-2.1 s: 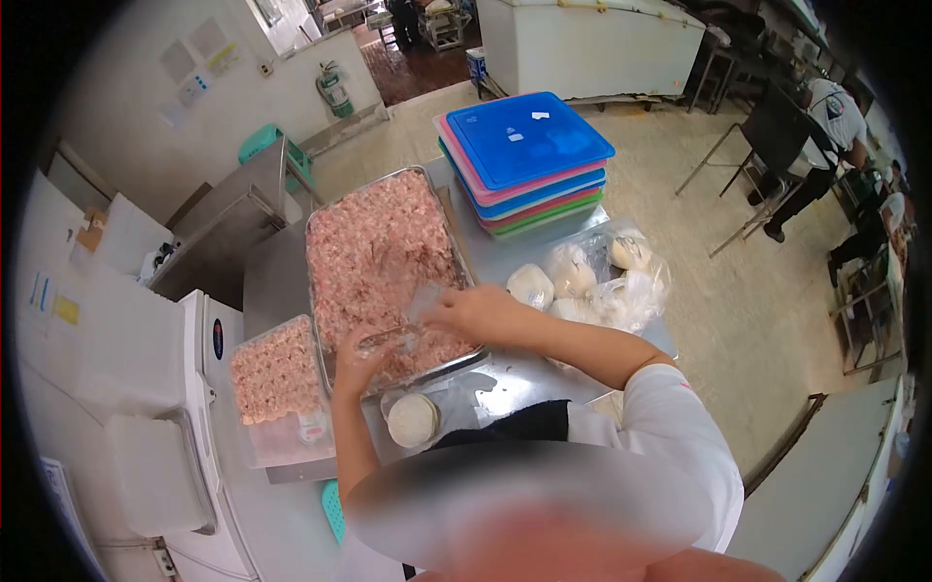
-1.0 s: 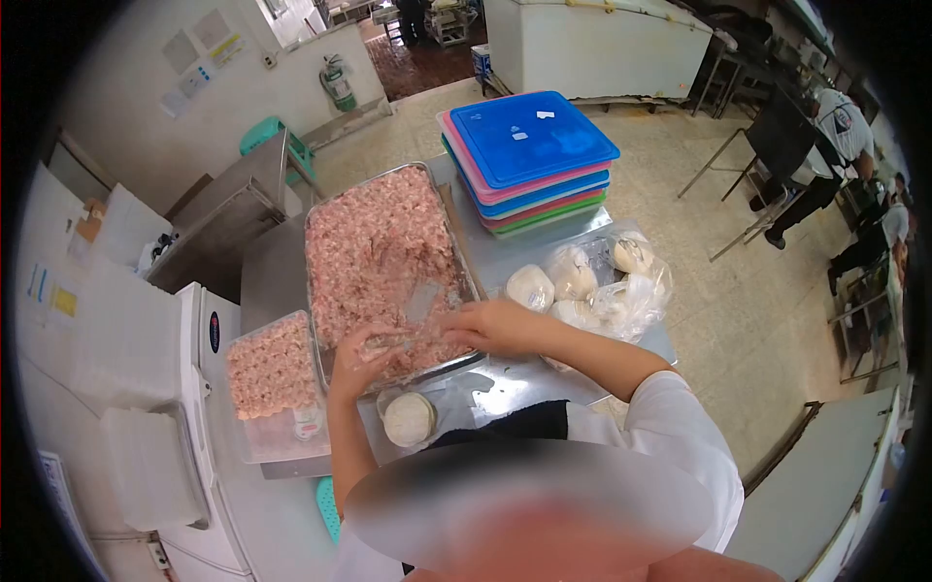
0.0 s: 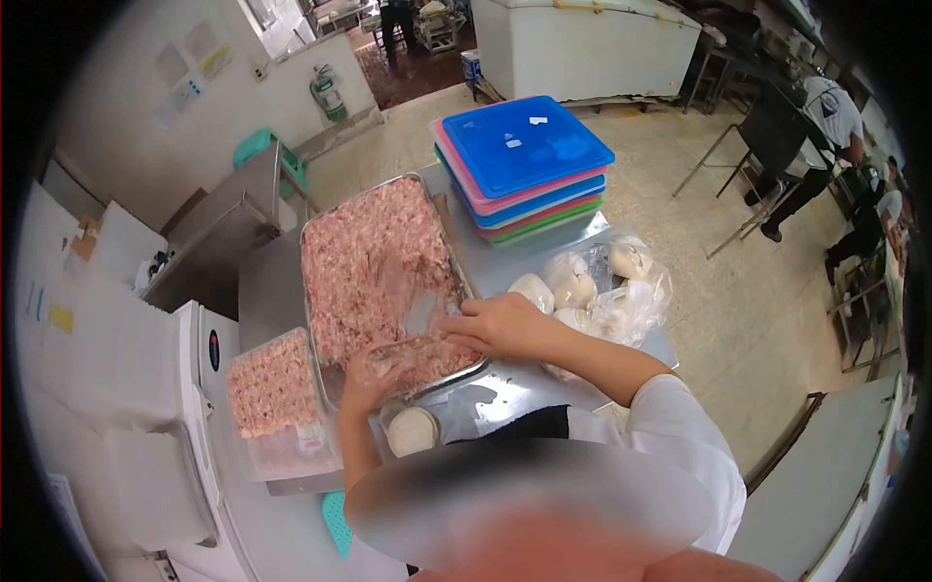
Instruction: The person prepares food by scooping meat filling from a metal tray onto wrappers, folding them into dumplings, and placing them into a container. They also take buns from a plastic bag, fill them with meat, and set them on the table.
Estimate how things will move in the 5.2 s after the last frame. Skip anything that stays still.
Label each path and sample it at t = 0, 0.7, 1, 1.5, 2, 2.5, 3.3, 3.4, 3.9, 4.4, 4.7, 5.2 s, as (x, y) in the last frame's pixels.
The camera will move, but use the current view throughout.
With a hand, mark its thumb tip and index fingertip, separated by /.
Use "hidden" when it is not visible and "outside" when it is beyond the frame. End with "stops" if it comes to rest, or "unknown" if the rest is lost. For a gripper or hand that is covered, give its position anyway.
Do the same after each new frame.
thin filling spatula: (412, 340) (406, 348) (407, 354) (406, 323) (407, 346) (410, 341) (407, 354) (409, 350) (406, 348) (412, 353) (424, 341) (419, 363)
meat dumpling in round wrapper: (382, 364) (379, 367) (379, 365) (375, 353) (382, 362) (379, 360) (382, 365) (384, 362) (384, 366) (385, 371) (373, 372) (364, 377)
left hand: (408, 369)/(394, 348) (401, 368)/(383, 346) (409, 371)/(394, 343) (402, 361)/(385, 338) (404, 369)/(391, 347) (402, 367)/(389, 348) (408, 374)/(400, 354) (409, 371)/(398, 352) (405, 376)/(393, 349) (407, 382)/(392, 358) (397, 378)/(378, 361) (377, 391)/(360, 365)
right hand: (457, 345)/(443, 329) (451, 349)/(439, 334) (452, 352)/(438, 337) (456, 335)/(448, 321) (453, 345)/(443, 331) (458, 334)/(449, 324) (453, 349)/(447, 335) (455, 344)/(448, 330) (453, 350)/(444, 336) (457, 356)/(451, 344) (467, 342)/(459, 327) (455, 374)/(438, 352)

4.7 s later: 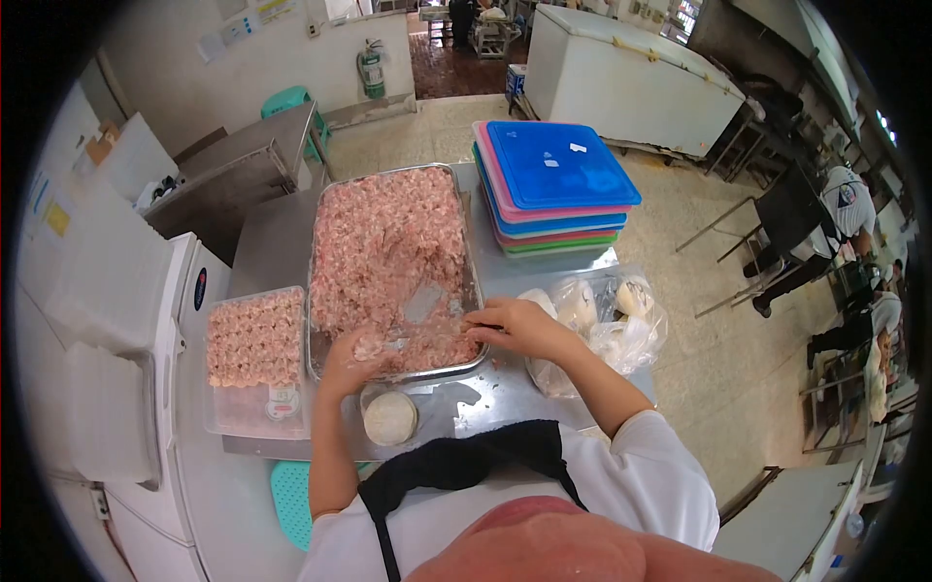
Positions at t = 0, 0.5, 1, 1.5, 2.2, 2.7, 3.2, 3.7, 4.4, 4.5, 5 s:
thin filling spatula: (433, 327) (420, 348) (435, 325) (436, 328) (440, 330) (442, 357) (356, 383) (318, 406) (369, 406) (375, 409) (379, 382)
meat dumpling in round wrapper: (368, 348) (357, 350) (367, 349) (381, 348) (389, 336) (384, 358) (308, 372) (250, 389) (292, 399) (294, 391) (294, 391)
left hand: (392, 359)/(376, 338) (367, 368)/(356, 337) (375, 363)/(365, 339) (390, 364)/(380, 338) (412, 350)/(398, 317) (406, 367)/(398, 350) (317, 394)/(315, 365) (254, 402)/(245, 384) (297, 409)/(283, 373) (299, 403)/(286, 368) (354, 423)/(354, 396)
right hand: (475, 337)/(469, 321) (455, 366)/(441, 342) (475, 328)/(456, 323) (474, 343)/(460, 323) (486, 340)/(477, 324) (482, 372)/(476, 353) (401, 411)/(399, 394) (343, 431)/(349, 413) (394, 448)/(403, 432) (400, 448)/(408, 430) (410, 414)/(412, 392)

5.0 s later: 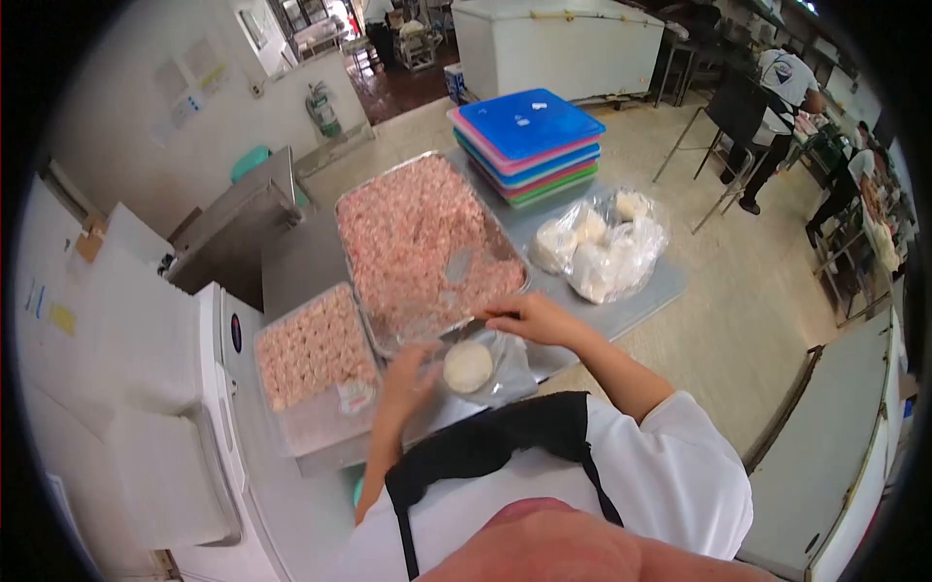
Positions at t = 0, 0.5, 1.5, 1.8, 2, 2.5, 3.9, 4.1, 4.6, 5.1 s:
thin filling spatula: (454, 311) (456, 291) (471, 263) (467, 285) (465, 264) (444, 315) (422, 286) (419, 291) (427, 259) (451, 271)
meat dumpling in round wrapper: hidden hidden hidden (457, 351) (445, 344) (387, 342) (394, 290) (386, 303) (385, 279) (430, 280)
left hand: (438, 370)/(431, 346) (492, 349)/(475, 336) (479, 359)/(471, 355) (458, 347)/(451, 341) (434, 339)/(433, 333) (376, 334)/(376, 323) (353, 293)/(379, 269) (347, 301)/(372, 275) (364, 276)/(377, 259) (441, 284)/(437, 262)
right hand: (492, 327)/(486, 313) (500, 300)/(488, 297) (504, 260)/(497, 257) (496, 274)/(502, 276) (491, 257)/(500, 257) (473, 306)/(480, 300) (456, 292)/(447, 285) (458, 291)/(450, 283) (464, 260)/(452, 251) (488, 266)/(479, 265)

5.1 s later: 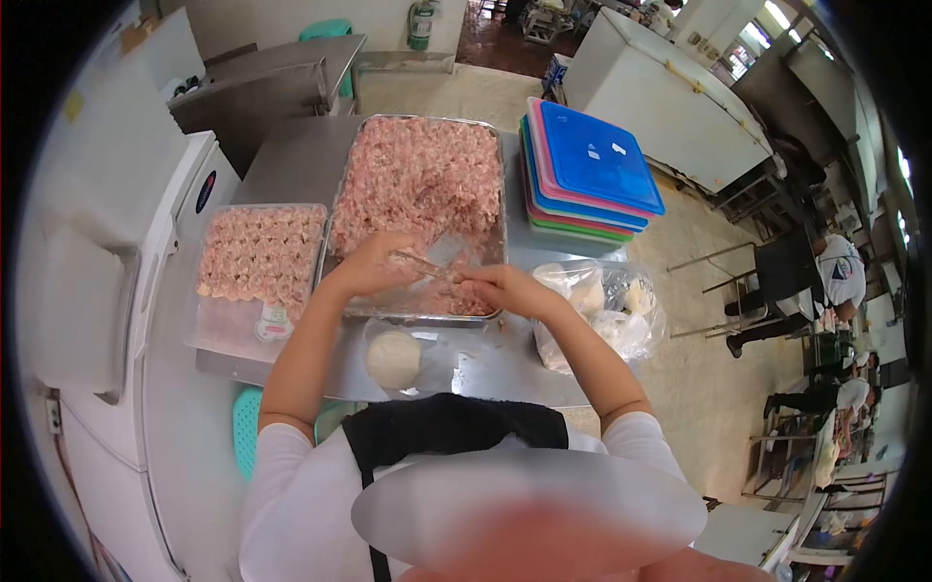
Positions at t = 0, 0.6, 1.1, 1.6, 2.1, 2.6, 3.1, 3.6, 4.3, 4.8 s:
thin filling spatula: (430, 266) (463, 228) (422, 258) (372, 297) (305, 318) (386, 300) (339, 320) (334, 320) (400, 323) (427, 283)
meat dumpling in round wrapper: (403, 263) (385, 247) (386, 257) (338, 292) (251, 325) (334, 289) (307, 304) (232, 300) (283, 317) (280, 311)
left hand: (412, 275)/(422, 250) (410, 257)/(399, 219) (398, 273)/(386, 249) (357, 317)/(353, 276) (270, 356)/(270, 313) (341, 317)/(348, 277) (321, 331)/(324, 288) (242, 322)/(236, 286) (288, 321)/(274, 274) (274, 338)/(264, 294)
right hand: (468, 285)/(461, 276) (492, 250)/(486, 237) (468, 277)/(463, 261) (423, 316)/(421, 298) (337, 349)/(343, 327) (426, 337)/(432, 323) (378, 349)/(384, 329) (354, 350)/(358, 329) (416, 362)/(422, 347) (454, 309)/(454, 297)

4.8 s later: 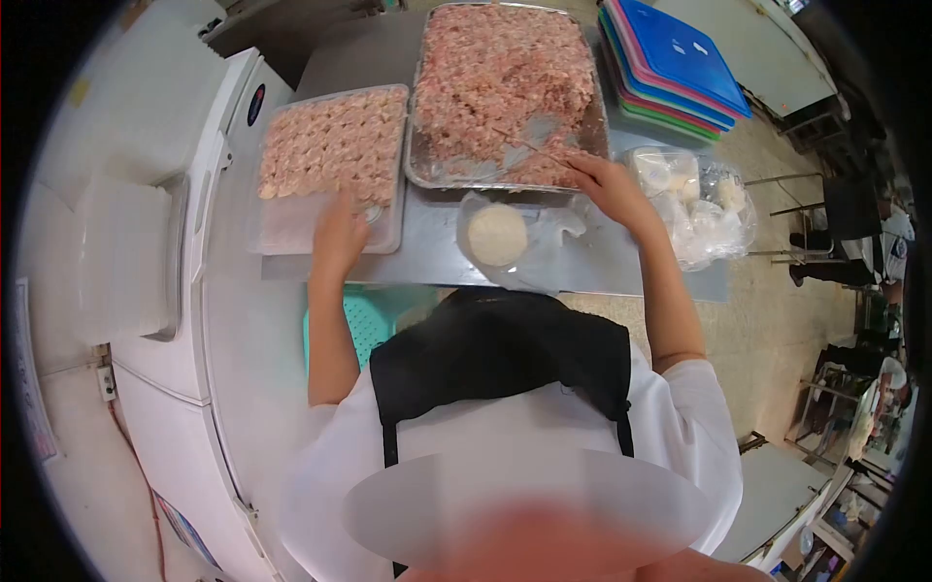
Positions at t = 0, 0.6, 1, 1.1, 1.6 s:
thin filling spatula: (539, 148) (531, 129) (504, 129) (543, 120) (534, 137)
left hand: (359, 221)/(344, 175) (366, 209)/(345, 173) (497, 186)/(489, 144) (507, 207)/(509, 168) (506, 238)/(504, 224)
right hand: (571, 174)/(567, 165) (580, 147)/(568, 136) (554, 140)/(544, 130) (565, 115)/(561, 110) (556, 140)/(559, 137)

